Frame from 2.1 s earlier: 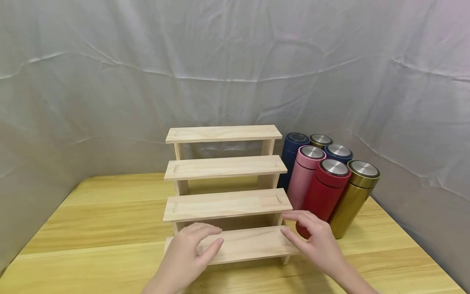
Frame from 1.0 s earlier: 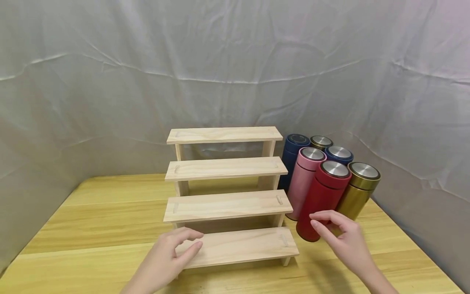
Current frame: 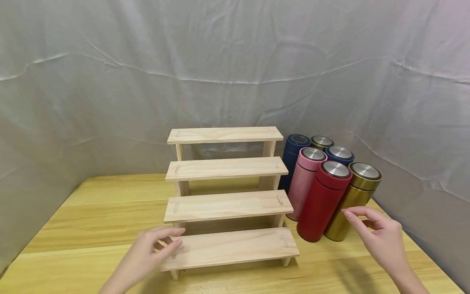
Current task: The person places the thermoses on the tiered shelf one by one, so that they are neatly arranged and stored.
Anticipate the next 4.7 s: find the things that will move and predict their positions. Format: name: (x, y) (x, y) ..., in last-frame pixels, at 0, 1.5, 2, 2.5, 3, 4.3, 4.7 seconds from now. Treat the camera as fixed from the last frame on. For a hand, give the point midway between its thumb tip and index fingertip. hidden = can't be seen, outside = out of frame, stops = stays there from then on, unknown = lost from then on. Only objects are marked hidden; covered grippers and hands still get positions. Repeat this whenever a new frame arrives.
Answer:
left hand: (186, 236) (174, 246) stops
right hand: (348, 214) (385, 202) (375, 198) (364, 200) (356, 200) (354, 207) (358, 210)

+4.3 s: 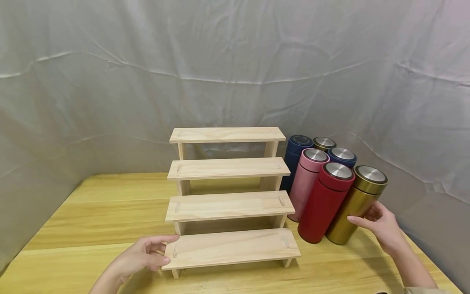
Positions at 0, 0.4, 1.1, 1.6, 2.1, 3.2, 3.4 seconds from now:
gold thermos: (358, 204) (360, 206) (369, 206) (369, 206) (362, 205) (319, 194) (313, 191)
right hand: (355, 209) (360, 212) (371, 213) (368, 216) (361, 218) (319, 203) (313, 198)

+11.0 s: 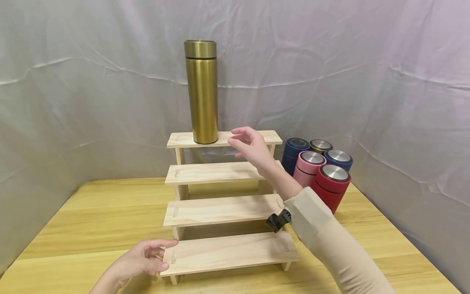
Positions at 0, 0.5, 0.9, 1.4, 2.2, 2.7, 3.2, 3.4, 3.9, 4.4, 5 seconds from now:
right hand: (232, 137) (246, 151) (253, 160) (262, 173) (282, 195) (297, 204) (316, 212) (323, 215) (340, 213) (342, 205) (330, 206)

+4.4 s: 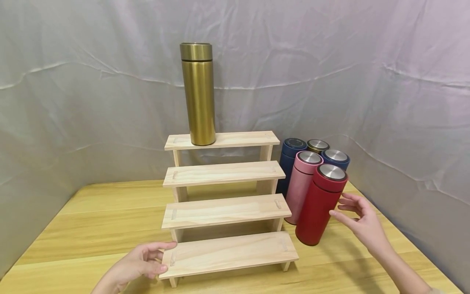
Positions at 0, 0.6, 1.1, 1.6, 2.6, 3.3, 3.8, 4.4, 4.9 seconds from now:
red thermos: (321, 204) (321, 204) (321, 204) (322, 205) (324, 204) (329, 197) (325, 190) (324, 175) (325, 164)
right hand: (340, 204) (328, 205) (320, 209) (319, 210) (321, 209) (326, 202) (322, 195) (319, 183) (319, 172)

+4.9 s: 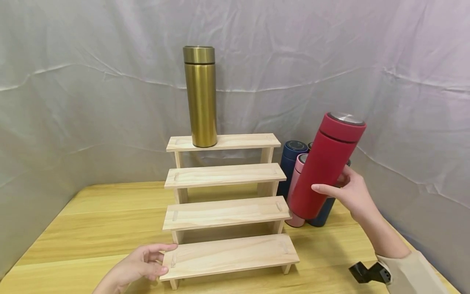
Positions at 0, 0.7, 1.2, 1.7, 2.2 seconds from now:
red thermos: (326, 166) (315, 153) (303, 143) (293, 134) (283, 120)
right hand: (320, 174) (308, 161) (297, 151) (289, 142) (279, 130)

